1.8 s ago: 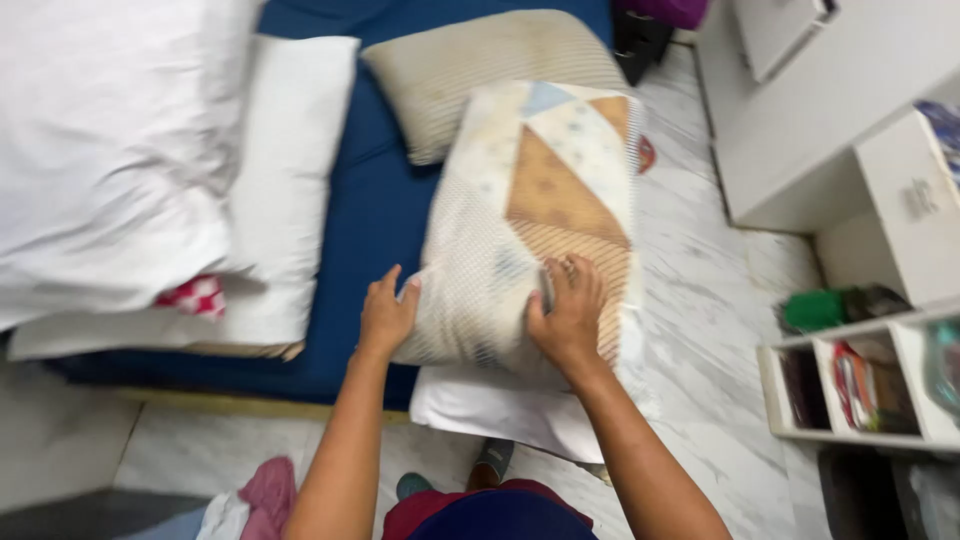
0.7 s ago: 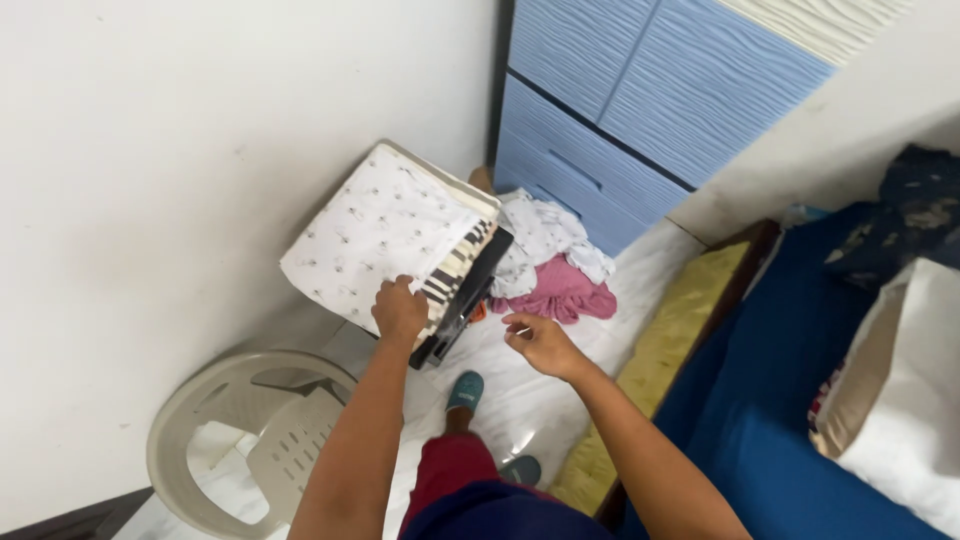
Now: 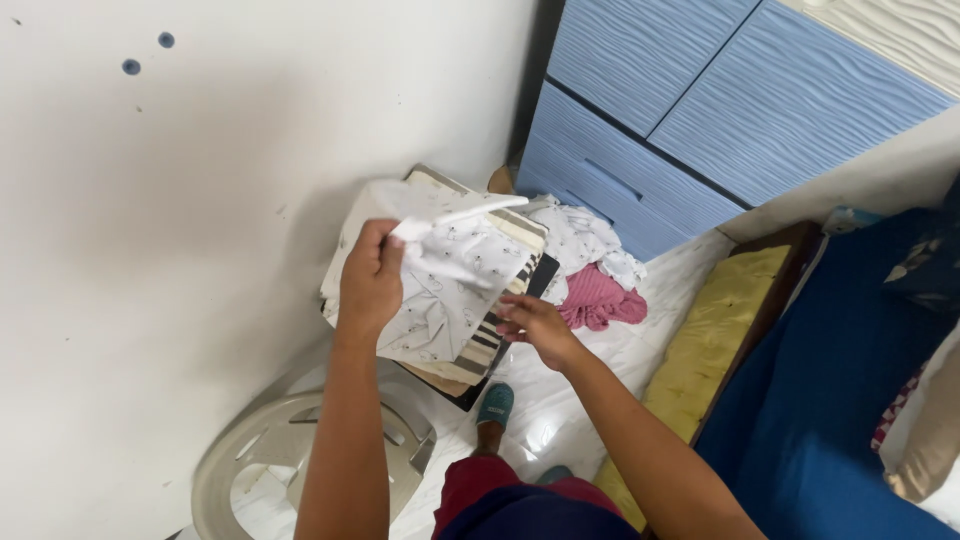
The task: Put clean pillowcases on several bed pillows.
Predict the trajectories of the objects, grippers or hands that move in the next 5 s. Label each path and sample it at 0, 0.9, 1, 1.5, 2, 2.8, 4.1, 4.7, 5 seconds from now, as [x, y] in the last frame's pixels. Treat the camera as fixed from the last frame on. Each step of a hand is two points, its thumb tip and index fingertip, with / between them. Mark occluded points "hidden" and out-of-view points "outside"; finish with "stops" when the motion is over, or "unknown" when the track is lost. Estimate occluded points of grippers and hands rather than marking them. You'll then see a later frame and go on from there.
white pillowcase with small print: [438, 270] outside outside outside outside outside outside outside outside
left hand: [395, 239]/[398, 233] outside outside outside outside outside outside outside outside
right hand: [507, 311]/[501, 304] outside outside outside outside outside outside outside outside

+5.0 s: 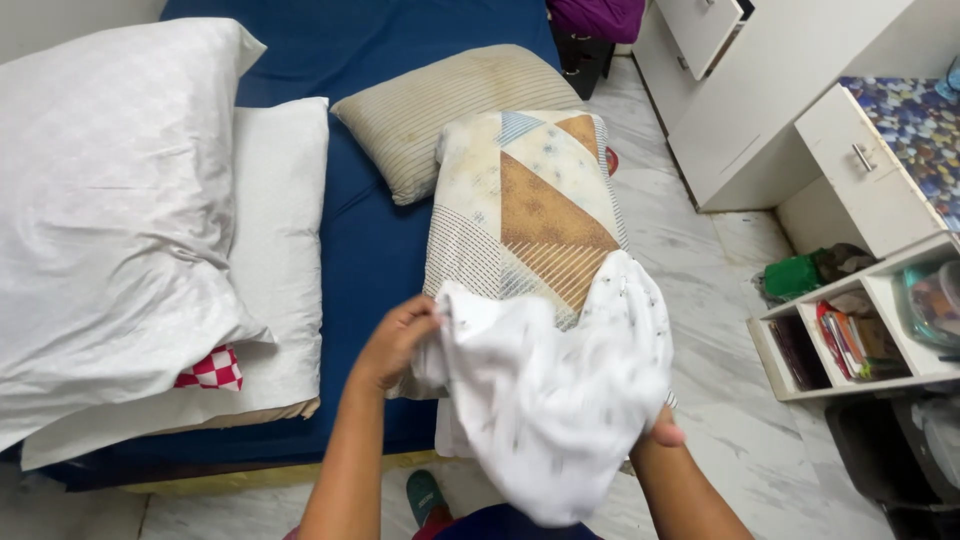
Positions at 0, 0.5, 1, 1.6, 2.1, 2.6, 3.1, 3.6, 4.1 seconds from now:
white pillowcase with small print: [547, 390] [468, 363] [379, 401] [455, 451] [468, 436] [502, 536] [572, 499] [600, 426] [587, 397]
left hand: [438, 321]/[440, 326] [327, 259]/[328, 252] [296, 319]/[292, 313] [429, 416]/[416, 386] [394, 473]/[414, 458] [470, 527]/[465, 523] [552, 523]/[550, 527] [538, 399]/[550, 399] [448, 388]/[463, 388]
right hand: [675, 439]/[590, 369] [515, 391]/[525, 350] [456, 499]/[450, 485] [487, 431]/[481, 441] [519, 436]/[517, 394] [545, 527]/[542, 524] [669, 525]/[692, 519] [671, 351]/[665, 356] [626, 297]/[622, 300]

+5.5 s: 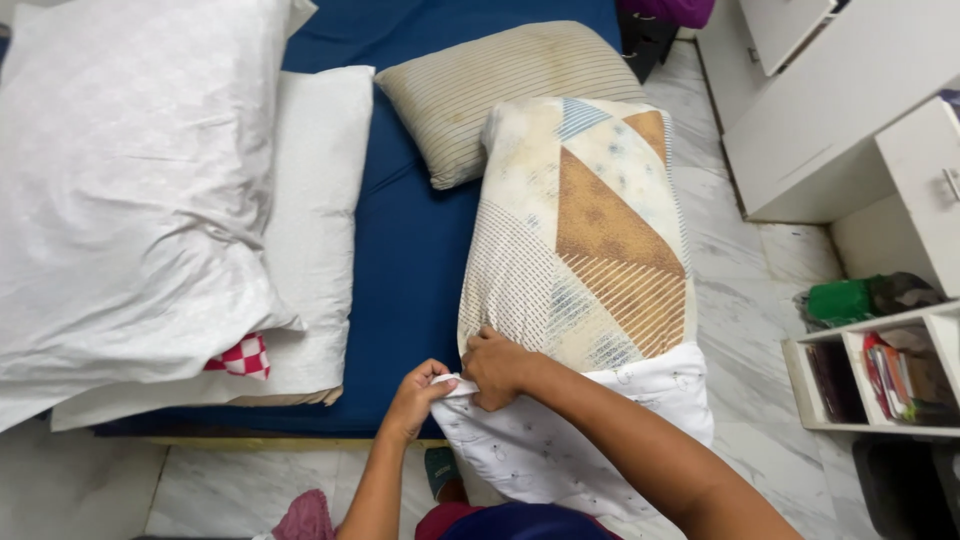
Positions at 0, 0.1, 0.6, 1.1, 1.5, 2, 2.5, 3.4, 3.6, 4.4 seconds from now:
geometric patterned pillow: [582, 247] [583, 246] [596, 244] [582, 239] [587, 237] [589, 190] [652, 175] [485, 270] [500, 273] [532, 236]
white pillowcase with small print: [578, 435] [572, 439] [575, 418] [557, 402] [561, 403] [539, 360] [670, 354] [605, 362] [613, 362] [652, 185]
plump white pillow: [135, 187] [135, 187] [135, 187] [135, 187] [135, 187] [135, 187] [135, 187] [135, 187] [135, 187] [332, 234]
left hand: [455, 379]/[451, 378] [455, 370]/[454, 372] [494, 327]/[484, 322] [475, 279]/[471, 295] [470, 273]/[483, 281] [480, 169]/[467, 204] [537, 276]/[545, 291] [555, 361]/[543, 363] [574, 365]/[560, 367] [494, 293]/[479, 281]
right hand: [459, 408]/[479, 383] [472, 403]/[492, 391] [658, 376]/[657, 363] [674, 293]/[680, 307] [679, 289]/[669, 297] [697, 273]/[685, 267] [824, 122]/[829, 120] [655, 325]/[636, 337] [642, 329]/[614, 327] [643, 188]/[671, 166]

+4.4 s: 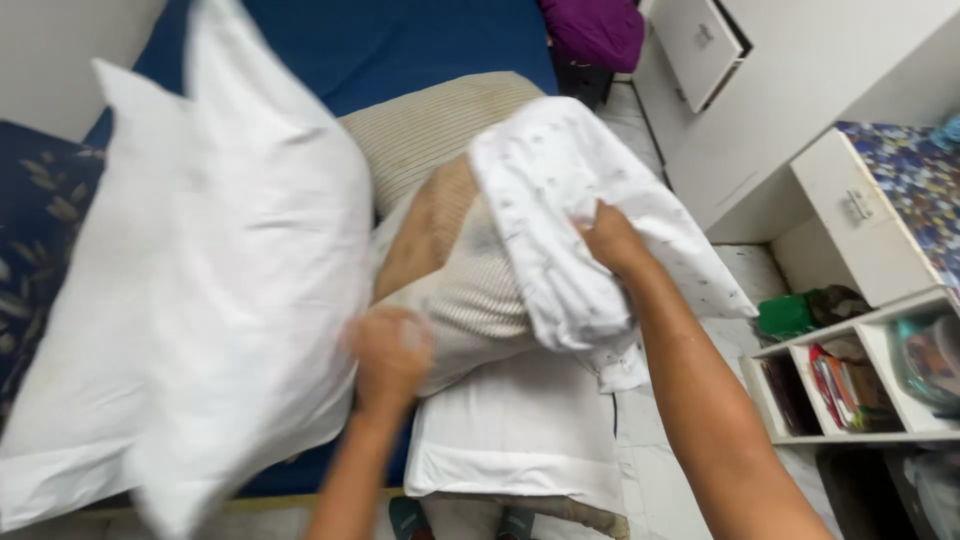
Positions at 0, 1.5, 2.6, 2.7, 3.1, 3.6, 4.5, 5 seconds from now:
geometric patterned pillow: [473, 270] [480, 255] [480, 255] [480, 255] [459, 257] [465, 270] [542, 286] [529, 364]
white pillowcase with small print: [585, 218] [618, 230] stops
plump white pillow: [262, 278] outside outside stops
tan pillow in white pillowcase: hidden [104, 198] [178, 135] stops
left hand: [424, 329]/[409, 318] [79, 258]/[67, 250] [224, 268]/[194, 239] [223, 268]/[192, 240] [231, 267]/[194, 238] [383, 312]/[347, 286] [400, 349]/[423, 353] [406, 352]/[410, 334]
right hand: [568, 223]/[595, 201] [266, 243]/[293, 238] [341, 266]/[385, 219] [337, 263]/[381, 216] [371, 279]/[390, 247] [523, 275]/[587, 305] [670, 192]/[663, 192] [620, 303]/[637, 286]

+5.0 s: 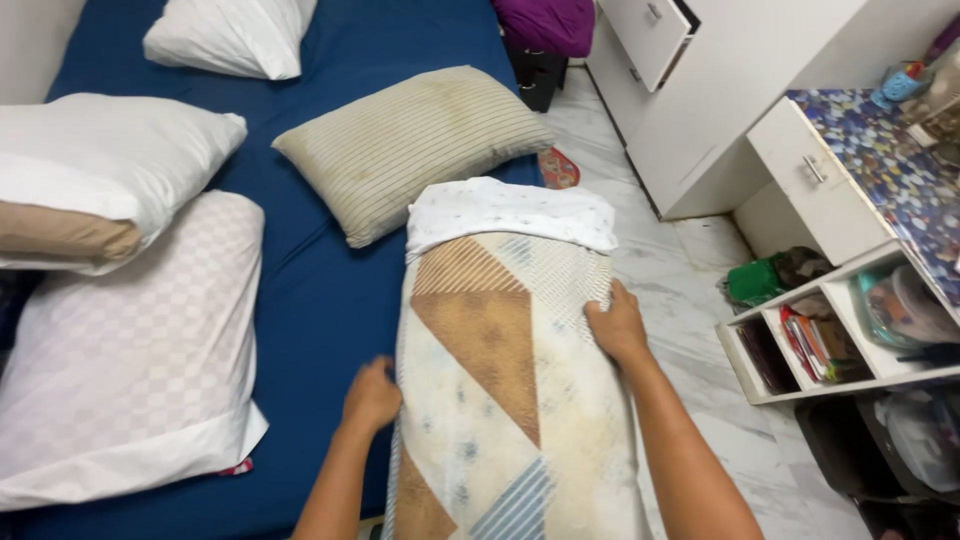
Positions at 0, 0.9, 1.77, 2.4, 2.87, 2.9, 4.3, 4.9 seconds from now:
geometric patterned pillow: [513, 375] [523, 348] [499, 356] [507, 373] [508, 385] [507, 385] [503, 396] [510, 410]
white pillowcase with small print: [510, 214] [495, 222] [487, 217] [490, 229] [481, 232] [480, 229] [504, 248] [513, 252]
left hand: [389, 382]/[391, 364] [445, 297]/[439, 288] [526, 244]/[530, 246] [579, 252]/[580, 251] [584, 257]/[585, 258] [584, 260]/[585, 261] [438, 322]/[443, 307] [567, 335]/[566, 334]
right hand: [592, 304]/[605, 285] [480, 295]/[499, 263] [540, 278]/[549, 260] [531, 303]/[536, 283] [510, 311]/[517, 286] [507, 314]/[516, 286] [546, 295]/[569, 287] [496, 335]/[507, 307]

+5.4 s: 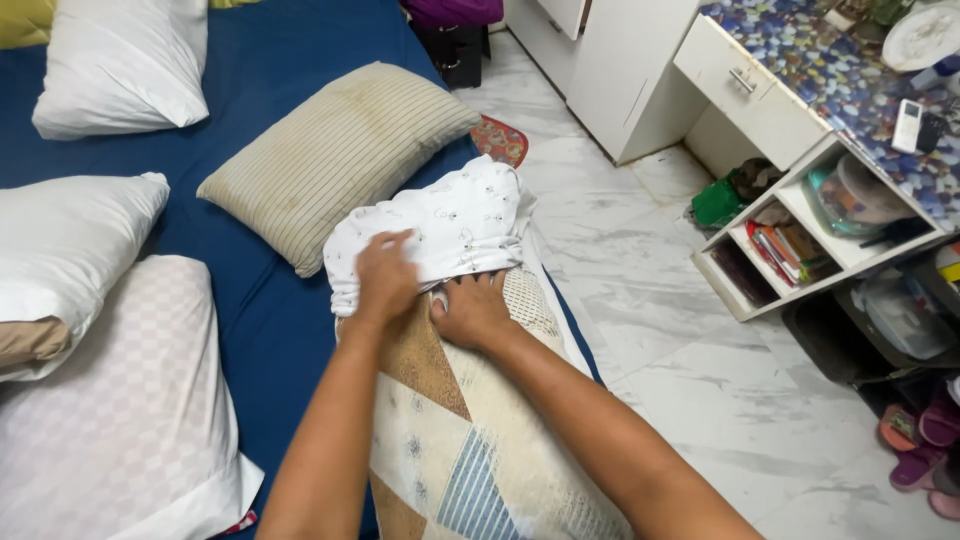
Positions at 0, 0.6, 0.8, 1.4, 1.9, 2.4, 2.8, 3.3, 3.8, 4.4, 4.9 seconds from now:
geometric patterned pillow: [465, 375] [463, 341] [469, 350] [460, 381] [475, 382] [467, 383] [462, 389] [470, 392] [459, 389] [449, 379] [485, 371]
white pillowcase with small print: [435, 228] [428, 228] [429, 220] [431, 239] [420, 238] [419, 235] [419, 233] [420, 243] [416, 263] [403, 253] [413, 244]
left hand: [404, 271]/[409, 236] [344, 291]/[343, 289] [364, 275]/[365, 270] [358, 307]/[352, 296] [379, 356]/[373, 319] [380, 346]/[393, 336] [338, 326]/[324, 311] [366, 335]/[368, 334] [357, 379]/[352, 358] [339, 374]/[329, 351] [411, 285]/[410, 275]
right hand: [431, 303]/[447, 271] [360, 340]/[365, 295] [347, 351]/[364, 290] [366, 330]/[369, 291] [374, 361]/[390, 302] [341, 318]/[344, 280] [351, 302]/[344, 276] [387, 285]/[395, 279] [370, 357]/[375, 318] [470, 293]/[484, 255] [488, 302]/[512, 259]

